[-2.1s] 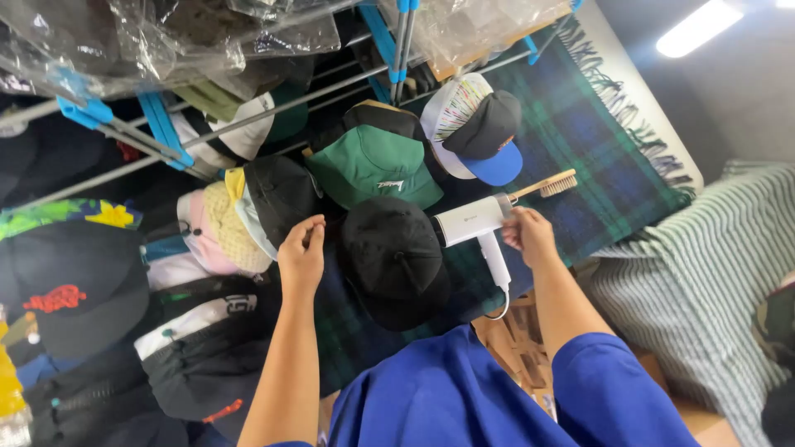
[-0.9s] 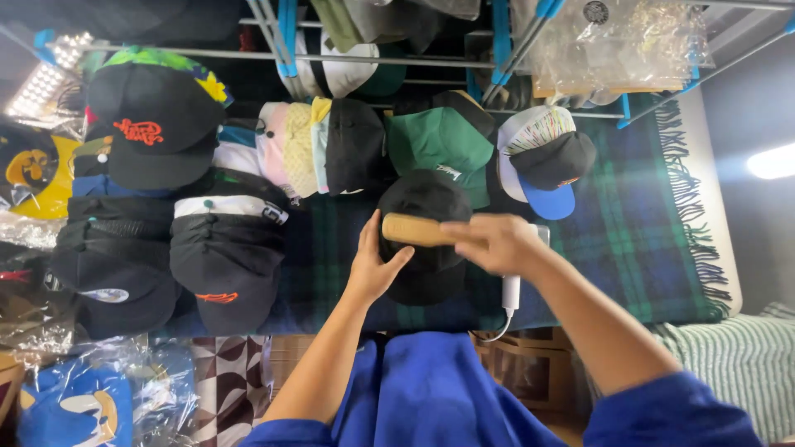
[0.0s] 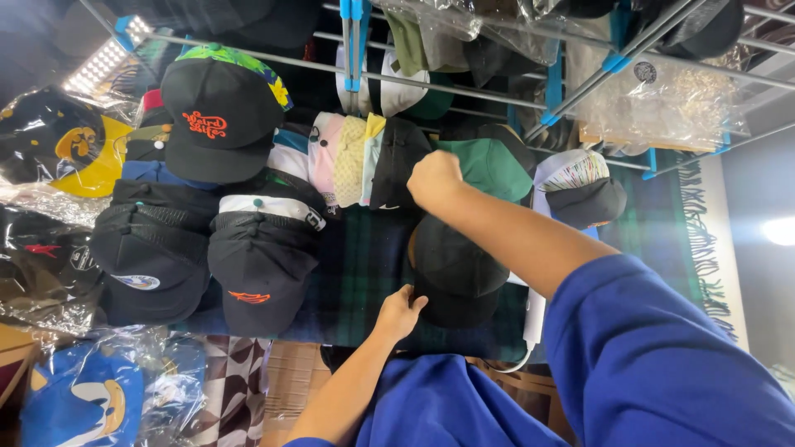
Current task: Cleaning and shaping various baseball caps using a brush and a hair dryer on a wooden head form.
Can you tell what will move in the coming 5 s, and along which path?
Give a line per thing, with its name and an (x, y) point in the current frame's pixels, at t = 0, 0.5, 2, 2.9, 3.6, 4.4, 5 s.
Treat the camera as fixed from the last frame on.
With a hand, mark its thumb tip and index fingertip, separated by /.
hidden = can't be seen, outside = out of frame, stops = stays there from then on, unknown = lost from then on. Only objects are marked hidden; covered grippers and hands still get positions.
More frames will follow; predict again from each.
wooden brush: (465, 219) (490, 184) (489, 314) (518, 250) (519, 241) (446, 304) (514, 311)
left hand: (427, 297)/(414, 291) (423, 297)/(411, 292) (492, 217)/(495, 195) (488, 218)/(490, 196) (498, 214)/(484, 187) (503, 215)/(488, 195) (504, 217)/(490, 197)
right hand: (428, 191)/(432, 192) (508, 193)/(506, 191) (499, 334)/(493, 313) (516, 266)/(524, 244) (526, 271)/(528, 246) (450, 317)/(433, 301) (533, 329)/(514, 315)

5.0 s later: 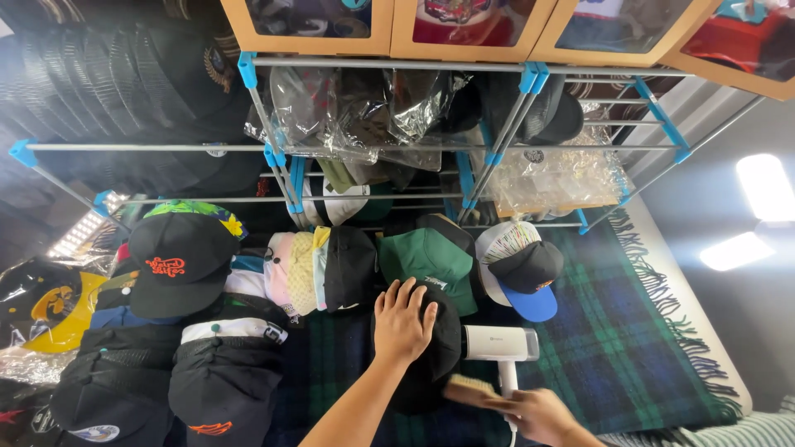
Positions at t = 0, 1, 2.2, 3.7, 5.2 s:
wooden brush: (484, 397) (453, 318) (363, 325) (387, 339) (326, 390)
left hand: (433, 305)/(423, 288) (427, 307)/(419, 287) (359, 343)/(352, 318) (388, 365)/(383, 337) (332, 412)/(342, 398)
right hand: (508, 414)/(485, 402) (461, 345)/(452, 323) (432, 333)/(430, 305) (448, 339)/(441, 314) (471, 353)/(466, 334)

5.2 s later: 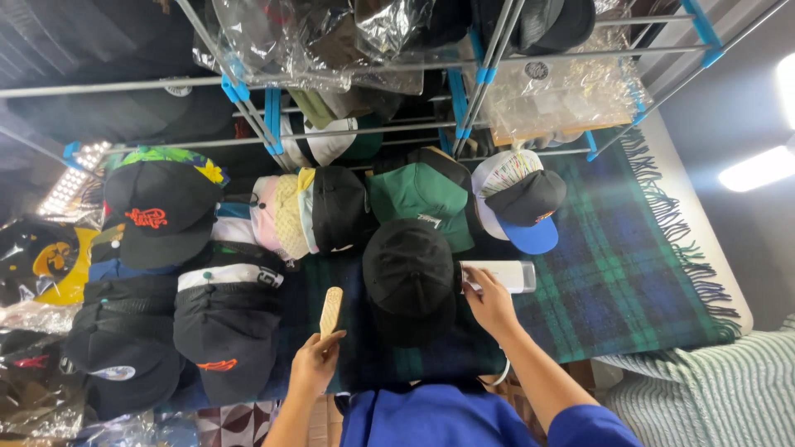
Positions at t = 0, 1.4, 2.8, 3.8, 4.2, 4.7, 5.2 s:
wooden brush: (328, 325) (349, 302) stops
white hair dryer: (503, 277) (495, 234) (338, 216) (490, 230) (503, 281) (433, 344) (386, 341)
left hand: (334, 344)/(343, 332) (427, 300)/(385, 236) (388, 343)/(372, 316) (381, 306)/(375, 302) (382, 300)/(375, 311) (365, 284)/(374, 302) (345, 296)/(374, 313)
right hand: (467, 285)/(462, 267) (506, 282)/(511, 253) (394, 221)/(365, 202) (504, 275)/(510, 241) (496, 326)/(508, 307) (434, 375)/(443, 366) (410, 381)/(408, 344)

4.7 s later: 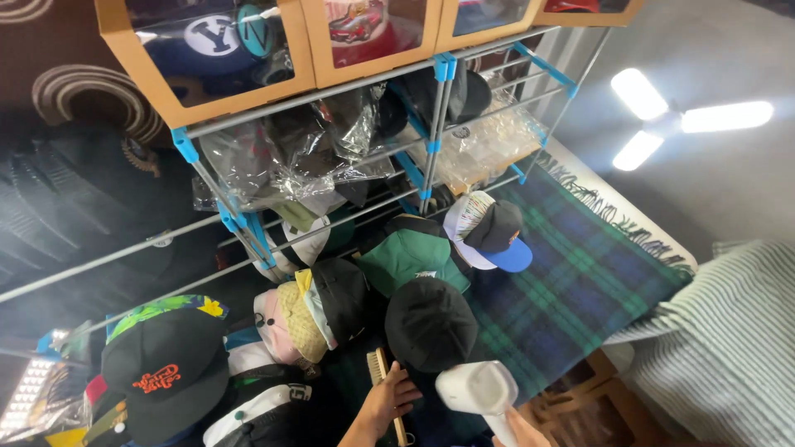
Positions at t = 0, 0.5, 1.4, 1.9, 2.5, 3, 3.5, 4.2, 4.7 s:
wooden brush: (383, 382) (383, 382) (383, 382) (383, 382) (383, 382) (383, 382) (383, 382) (382, 389) (382, 335)
white hair dryer: (478, 390) (437, 406) (501, 290) (445, 242) (370, 294) (357, 309) (506, 288) (502, 296) (512, 291)
left hand: (396, 359)/(406, 375) (382, 379)/(413, 385) (382, 378)/(397, 369) (439, 379)/(442, 384) (423, 379)/(421, 382) (390, 391)/(395, 387) (409, 385)/(403, 381) (403, 412)/(387, 409) (387, 358)/(376, 345)
right hand: (494, 420)/(497, 407) (478, 435)/(460, 399) (521, 326)/(515, 319) (482, 260)/(469, 253) (421, 279)/(386, 274) (412, 304)/(381, 290) (530, 323)/(521, 310) (489, 311)/(488, 288) (423, 307)/(417, 279)

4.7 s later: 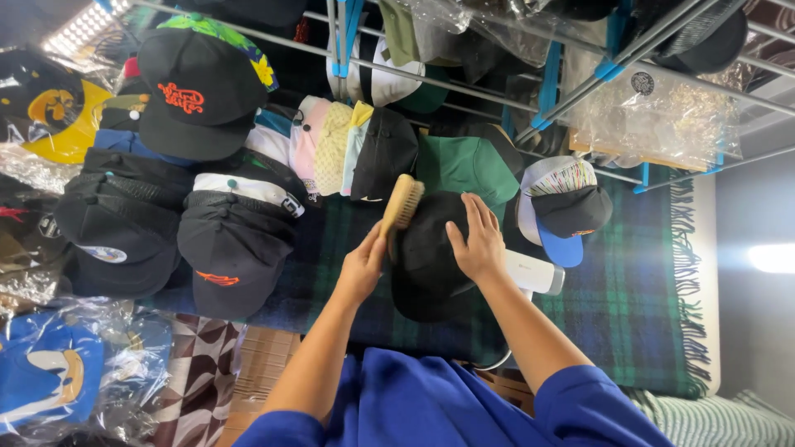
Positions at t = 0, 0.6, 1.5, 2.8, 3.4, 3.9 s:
wooden brush: (395, 216) (383, 221) (441, 226) (418, 308) (504, 214) (463, 211)
left hand: (384, 238)/(383, 221) (376, 242)/(372, 225) (420, 253)/(417, 231) (408, 319)/(394, 312) (481, 259)/(484, 232) (473, 276)/(432, 230)
right hand: (449, 223)/(465, 195) (455, 221)/(464, 201) (449, 283)/(470, 198) (456, 278)/(479, 197) (476, 244)/(477, 235) (479, 228)/(477, 217)

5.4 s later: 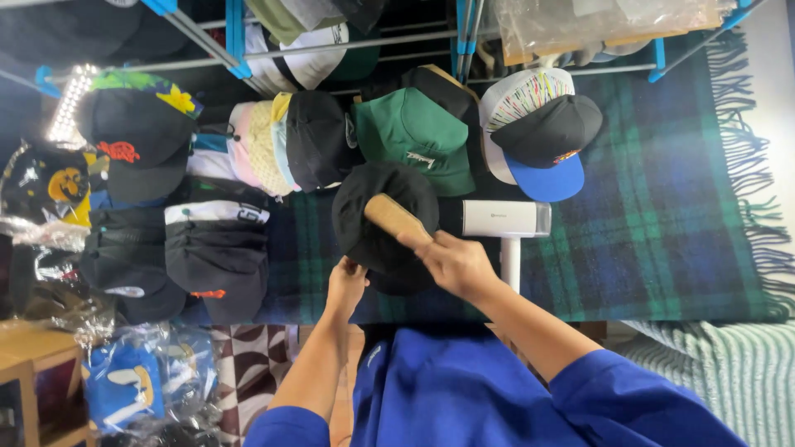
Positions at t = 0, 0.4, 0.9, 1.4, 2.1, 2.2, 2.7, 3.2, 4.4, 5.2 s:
wooden brush: (407, 228) (459, 235) (439, 280) (408, 306) (384, 310) (363, 298) (429, 320) (396, 295) (446, 221) (311, 214)
plain black baseball cap: (386, 223) (389, 229) (381, 227) (378, 228) (383, 225) (379, 226) (379, 229) (378, 227) (373, 227) (382, 244)
left hand: (364, 261)/(366, 264) (370, 266)/(370, 271) (371, 269)/(373, 268) (367, 275)/(367, 282) (364, 271)/(366, 281) (345, 250)/(367, 271) (372, 271)/(371, 278) (404, 275)/(391, 290) (355, 254)/(357, 258) (362, 260)/(362, 259)
right hand: (419, 249)/(421, 259) (462, 268)/(469, 237) (430, 306)/(448, 283) (400, 327)/(419, 306) (377, 336)/(381, 325) (365, 316)/(361, 309) (421, 340)/(442, 320) (390, 309)/(411, 291) (449, 245)/(459, 223) (325, 217)/(330, 210)

